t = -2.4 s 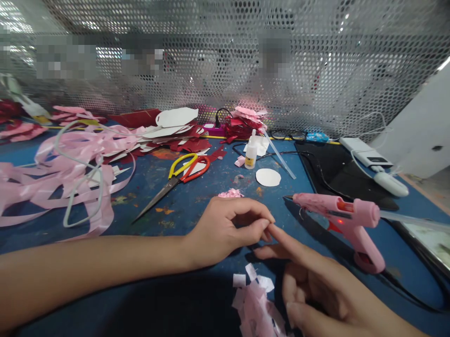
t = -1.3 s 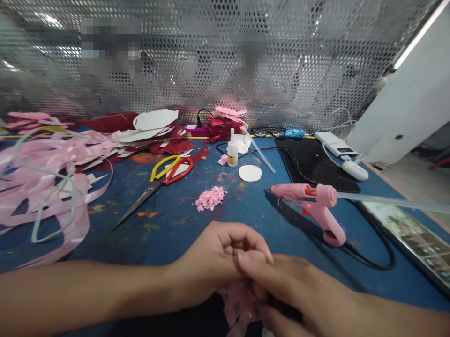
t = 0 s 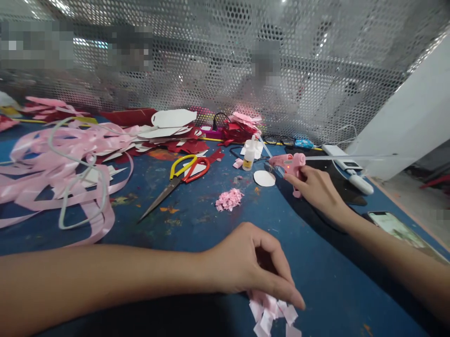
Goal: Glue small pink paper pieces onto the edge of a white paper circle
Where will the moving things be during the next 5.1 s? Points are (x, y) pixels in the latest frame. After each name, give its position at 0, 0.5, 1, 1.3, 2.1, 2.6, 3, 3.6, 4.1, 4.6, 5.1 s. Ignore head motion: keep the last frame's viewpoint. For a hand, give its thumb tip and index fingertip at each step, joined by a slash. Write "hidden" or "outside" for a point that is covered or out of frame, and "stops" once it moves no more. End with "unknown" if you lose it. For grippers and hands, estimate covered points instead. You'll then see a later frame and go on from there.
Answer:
white paper circle: (264, 178) (264, 178) (261, 175) (270, 215) (276, 235) (279, 245) (278, 246) (280, 249) (278, 243) (280, 242) (280, 239)
left hand: (309, 310)/(294, 295) (290, 229)/(271, 263) (284, 243)/(280, 249) (233, 176)/(237, 197) (290, 245)/(284, 239) (286, 260)/(283, 260) (285, 259)/(283, 259) (285, 263)/(284, 264) (286, 256)/(289, 247) (287, 258)/(293, 241) (290, 249)/(296, 233)
right hand: (288, 175)/(300, 184) (293, 188)/(308, 191) (267, 180)/(268, 186) (287, 235)/(277, 222) (293, 234)/(288, 217) (296, 236)/(284, 228) (293, 238)/(282, 229) (296, 235)/(286, 234) (296, 227)/(290, 231) (298, 210)/(295, 220) (291, 214)/(300, 224)

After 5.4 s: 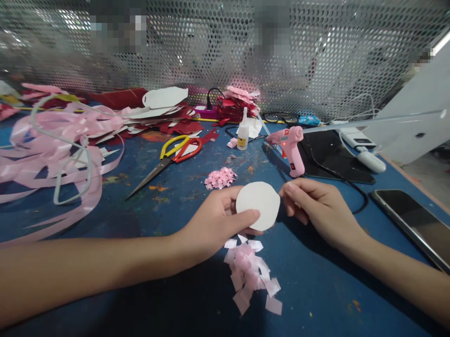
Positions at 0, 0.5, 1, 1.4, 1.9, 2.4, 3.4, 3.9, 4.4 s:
left hand: (270, 223)/(271, 198) (265, 204)/(270, 195) (266, 208)/(270, 202) (264, 202)/(268, 195) (261, 195)/(267, 192) (267, 203)/(269, 199) (269, 210)/(268, 213) (265, 203)/(267, 204) (264, 202)/(266, 204)
right hand: (282, 185)/(280, 201) (281, 191)/(276, 196) (278, 197)/(280, 205) (285, 187)/(295, 209) (287, 194)/(282, 210) (273, 210)/(288, 228) (275, 210)/(293, 228) (278, 203)/(285, 216) (277, 201)/(287, 209)

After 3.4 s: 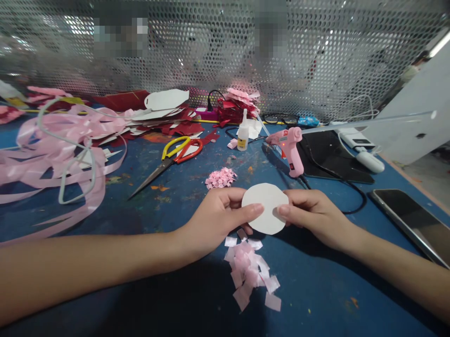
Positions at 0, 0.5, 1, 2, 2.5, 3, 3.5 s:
white paper circle: (265, 208) (261, 203) (262, 203) (259, 204) (259, 203) (259, 202) (251, 185)
left hand: (268, 209)/(268, 212) (264, 202)/(266, 203) (263, 201)/(265, 203) (264, 206)/(269, 202) (265, 209)/(269, 200) (263, 200)/(266, 198) (257, 185)/(256, 182)
right hand: (274, 209)/(292, 226) (277, 202)/(284, 215) (276, 200)/(286, 208) (276, 203)/(268, 209) (277, 204)/(267, 209) (277, 202)/(269, 212) (278, 200)/(273, 204)

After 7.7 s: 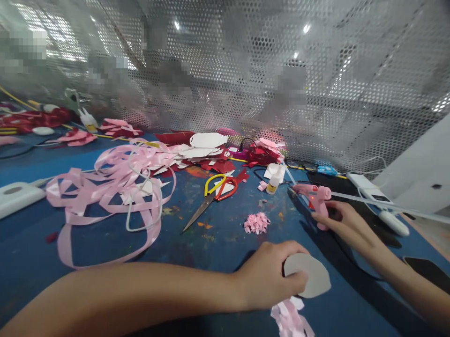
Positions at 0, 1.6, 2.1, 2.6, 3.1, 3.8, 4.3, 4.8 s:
white paper circle: (307, 275) (257, 271) stops
small glue bottle with yellow label: (274, 183) (270, 213) (266, 214) (273, 215) (274, 218) (269, 209) stops
left hand: (305, 280)/(312, 268) (272, 189)/(273, 200) (257, 170)/(272, 202) (268, 177)/(270, 187) (269, 187)/(269, 191) (266, 194)/(260, 198) (263, 193)/(254, 198) (264, 188)/(246, 197)
right hand: (312, 213)/(320, 209) (260, 207)/(264, 200) (253, 194)/(255, 205) (262, 215)/(264, 209) (263, 221)/(262, 212) stops

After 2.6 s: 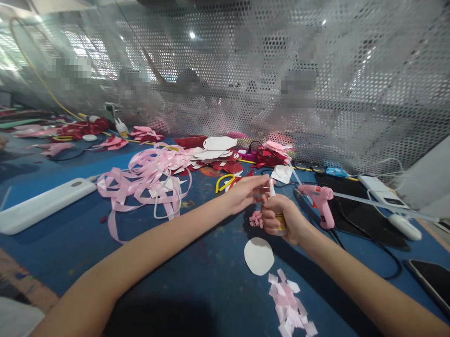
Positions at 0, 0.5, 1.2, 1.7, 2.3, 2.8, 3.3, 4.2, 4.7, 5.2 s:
small glue bottle with yellow label: (276, 212) (278, 214) (272, 205) (271, 205) (271, 204) (274, 203) (297, 172) (324, 158) (342, 150) (327, 156)
left hand: (271, 177)/(272, 186) (271, 185)/(271, 189) (266, 190)/(262, 194) (264, 190)/(257, 194) (265, 186)/(250, 193) (244, 177)/(241, 177) (253, 187)/(240, 187) (243, 148)/(241, 158) (255, 167)/(253, 149) (246, 195)/(261, 197)
right hand: (264, 208)/(267, 204) (264, 214)/(265, 207) (265, 215)/(264, 211) (264, 214)/(263, 210) (265, 214)/(263, 209) (271, 208)/(270, 205) (289, 178)/(289, 162) (320, 158)/(329, 157) (341, 148)/(349, 147) (324, 157)/(326, 153)

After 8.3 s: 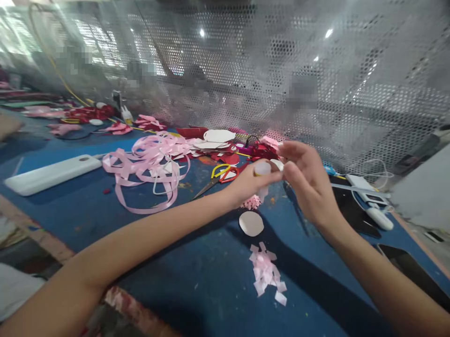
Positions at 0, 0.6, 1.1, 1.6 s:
small glue bottle with yellow label: hidden (259, 182) (267, 184) (274, 185)
right hand: (279, 170)/(275, 147) (258, 195)/(256, 174) (246, 181)/(256, 179) (244, 179)/(245, 185)

